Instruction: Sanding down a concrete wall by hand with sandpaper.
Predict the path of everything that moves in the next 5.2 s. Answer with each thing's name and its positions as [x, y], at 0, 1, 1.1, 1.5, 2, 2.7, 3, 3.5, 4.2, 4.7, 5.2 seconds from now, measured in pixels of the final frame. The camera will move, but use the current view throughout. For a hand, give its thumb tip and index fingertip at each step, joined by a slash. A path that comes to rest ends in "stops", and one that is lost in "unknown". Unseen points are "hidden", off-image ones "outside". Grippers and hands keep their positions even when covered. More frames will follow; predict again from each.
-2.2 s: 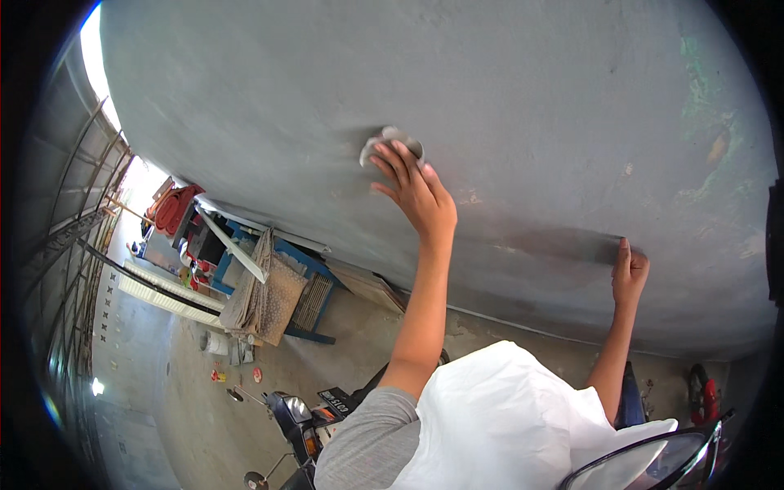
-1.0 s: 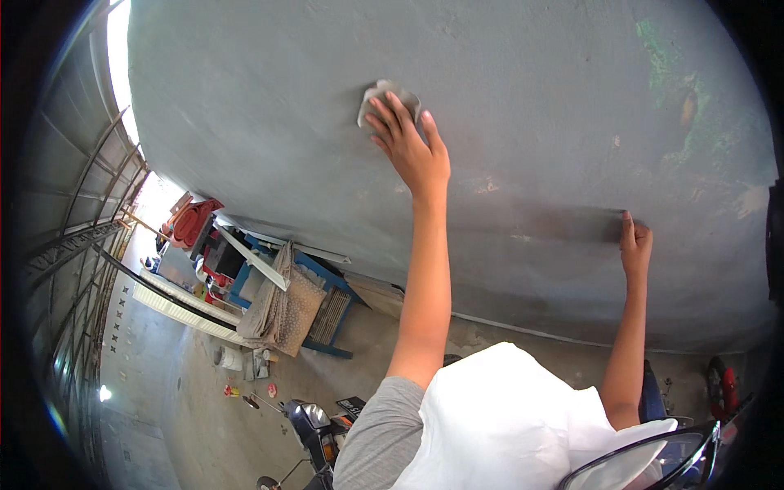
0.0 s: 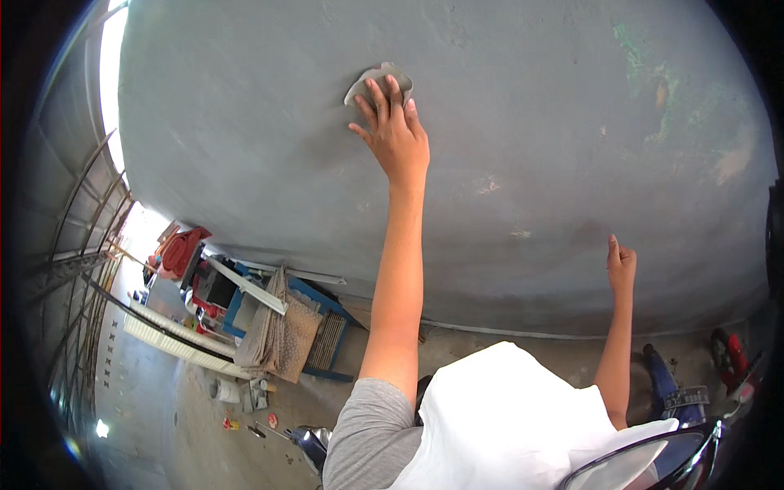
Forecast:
folded piece of sandpaper: [377, 87] [515, 299] [516, 301] [587, 257] [604, 161] [585, 103] [576, 101] [428, 75] [420, 46] [420, 39] [411, 28]
left hand: [412, 103]/[390, 79] [494, 282]/[510, 294] [494, 283]/[509, 294] [497, 285]/[513, 282] [488, 287]/[502, 285] [489, 290]/[502, 289] [486, 291]/[498, 289] [483, 295]/[496, 293] [473, 298]/[485, 296] stops
right hand: [613, 235]/[617, 265] [520, 299]/[523, 292] [518, 301]/[520, 296] [586, 259]/[594, 246] [594, 179]/[594, 150] [571, 128]/[572, 87] [561, 124]/[558, 87] [439, 103]/[403, 84] [418, 78]/[388, 55] [419, 68]/[387, 43] [407, 52]/[378, 24]

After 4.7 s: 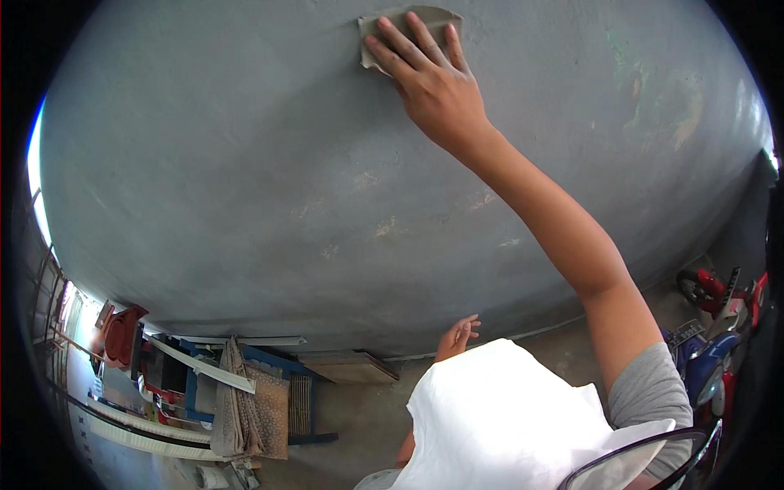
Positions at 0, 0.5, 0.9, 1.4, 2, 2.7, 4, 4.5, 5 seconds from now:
folded piece of sandpaper: [409, 37] [403, 23] [414, 28] [562, 15] [661, 35] [658, 39] [656, 25] [653, 29] [650, 34]
left hand: [467, 324]/[475, 317] [467, 324]/[475, 318] [471, 326]/[479, 319] [478, 323]/[485, 316] [509, 319]/[514, 313] [554, 335]/[553, 328] [568, 326]/[566, 321] [571, 323]/[570, 315] [563, 327]/[563, 320]
right hand: [402, 73]/[370, 40] [394, 52]/[363, 16] [408, 65]/[375, 33] [546, 39]/[536, 7] [642, 41]/[640, 17] [647, 42]/[640, 18] [646, 34]/[643, 3] [647, 38]/[640, 4] [641, 38]/[637, 11]

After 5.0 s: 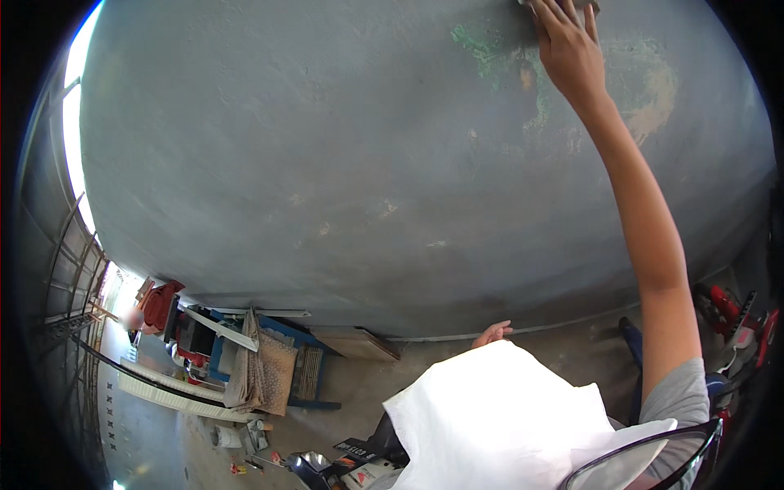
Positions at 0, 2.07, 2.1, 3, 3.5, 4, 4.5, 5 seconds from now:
folded piece of sandpaper: [557, 5] [575, 13] [578, 11] [574, 10] outside [577, 4] outside outside
left hand: [500, 330]/[508, 322] [512, 339]/[519, 332] [512, 338]/[519, 332] [514, 340]/[521, 333] [515, 336]/[522, 329] [522, 333]/[526, 326] [513, 347]/[519, 333] [505, 351]/[513, 332]
right hand: [544, 14]/outside [558, 24]/outside [556, 16]/outside [562, 15]/outside [553, 17]/outside [561, 27]/outside [554, 18]/outside [540, 14]/outside

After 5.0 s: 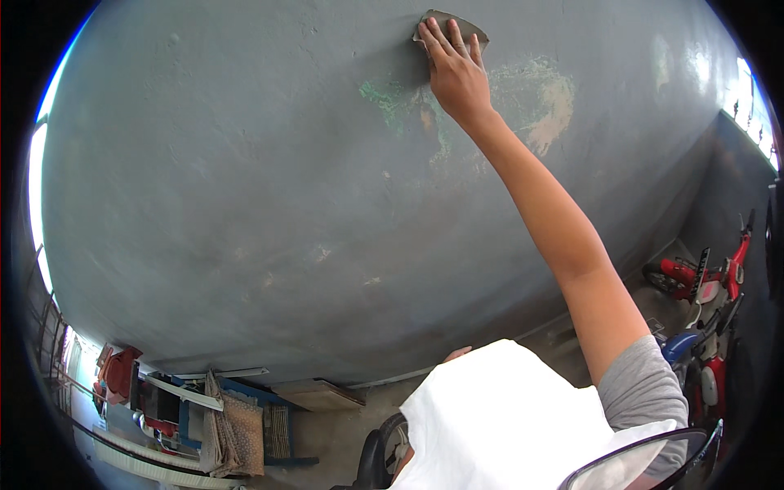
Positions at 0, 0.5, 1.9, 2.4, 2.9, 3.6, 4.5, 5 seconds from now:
folded piece of sandpaper: [450, 32] [451, 41] [451, 35] [453, 21] [447, 12] [459, 24] [459, 32] [458, 41]
left hand: [459, 372]/[462, 353] [463, 359]/[469, 353] [459, 354]/[466, 347] [450, 355]/[457, 349] [452, 359]/[459, 352] [450, 348]/[457, 342] [456, 345]/[463, 337] [449, 352]/[455, 346]
right hand: [437, 58]/[424, 28] [439, 62]/[429, 29] [441, 57]/[421, 29] [438, 39]/[420, 8] [438, 27]/outside [450, 52]/[431, 22] [451, 58]/[432, 27] [448, 68]/[432, 37]

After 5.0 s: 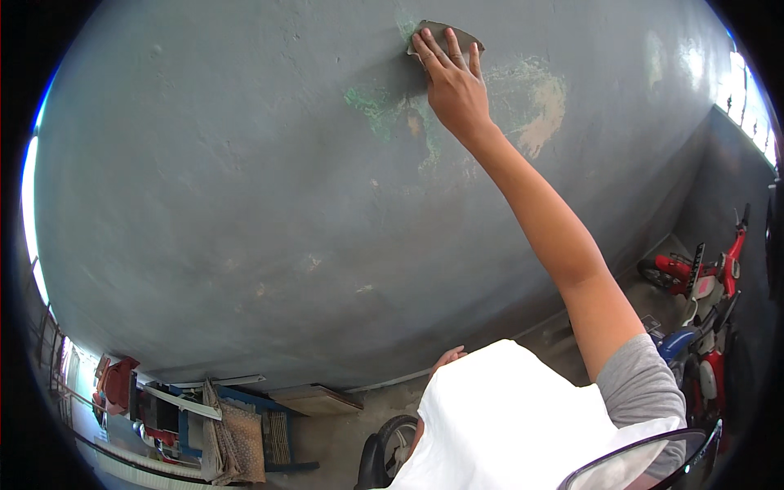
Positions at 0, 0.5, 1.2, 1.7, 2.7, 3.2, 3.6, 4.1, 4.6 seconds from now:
folded piece of sandpaper: [445, 42] [448, 50] [451, 50] [454, 40] [452, 37] [451, 44] [451, 47] [454, 34] [446, 23]
left hand: [445, 357]/[451, 350] [443, 348]/[451, 343] [450, 348]/[460, 343] [444, 340]/[455, 336] [448, 336]/[457, 331] stops
right hand: [435, 70]/[417, 38] [439, 72]/[428, 42] [443, 63]/[435, 35] [441, 55]/[431, 27] [451, 63]/[428, 28] [447, 67]/[429, 33] [453, 71]/[434, 37] [448, 56]/[432, 25] [444, 44]/[427, 13]

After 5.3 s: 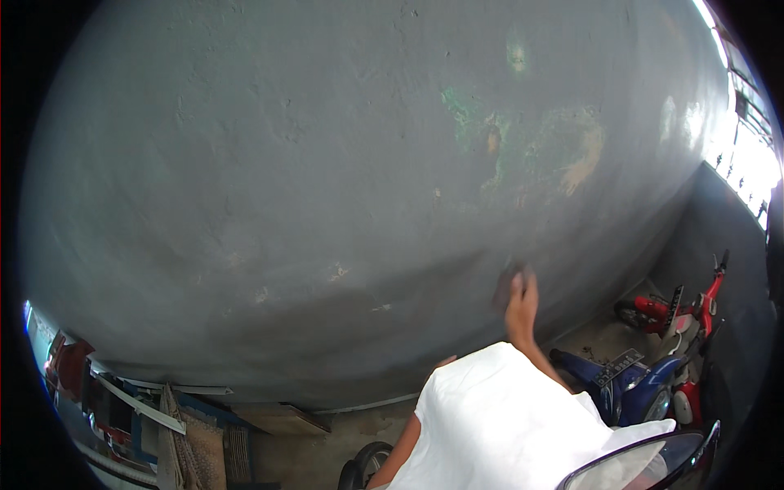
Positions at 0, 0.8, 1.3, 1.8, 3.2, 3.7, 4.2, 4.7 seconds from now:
folded piece of sandpaper: [508, 283] [459, 367] [446, 378] [446, 376] [539, 331] [603, 248] [595, 226] [600, 226]
left hand: [460, 359]/[462, 352] [452, 374]/[453, 368] [442, 380]/[442, 369] [437, 380]/[437, 368] [534, 326]/[533, 316] [517, 282]/[484, 260] stops
right hand: [516, 278]/[521, 269] [478, 355]/[479, 351] [478, 401]/[476, 385] [496, 388]/[490, 392] [547, 333]/[543, 329] [598, 251]/[602, 241] [586, 236]/[598, 216] [589, 239]/[602, 217]

